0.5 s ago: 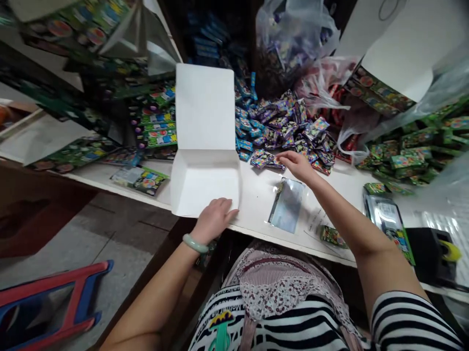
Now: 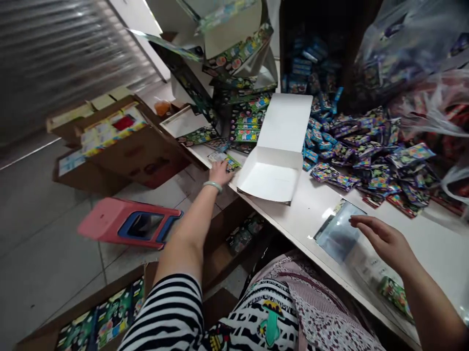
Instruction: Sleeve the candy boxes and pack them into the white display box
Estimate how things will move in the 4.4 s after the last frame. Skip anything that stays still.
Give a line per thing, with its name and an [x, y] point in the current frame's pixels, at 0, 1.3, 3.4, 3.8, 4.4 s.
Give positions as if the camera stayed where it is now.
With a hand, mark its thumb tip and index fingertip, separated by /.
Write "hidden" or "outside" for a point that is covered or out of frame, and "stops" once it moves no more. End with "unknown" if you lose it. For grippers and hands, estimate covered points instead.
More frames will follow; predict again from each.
flat green candy box: hidden hidden [381, 250] [364, 240] [372, 249]
right hand: [357, 225]/[350, 221] [369, 232]/[362, 225] [381, 220]/[379, 212] unknown

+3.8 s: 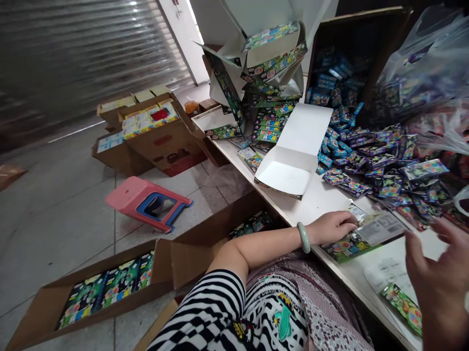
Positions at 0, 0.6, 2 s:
flat green candy box: [368, 236] [375, 242] [348, 225]
left hand: [360, 227]/[361, 228] [356, 231]/[359, 231] [341, 224]/[337, 222]

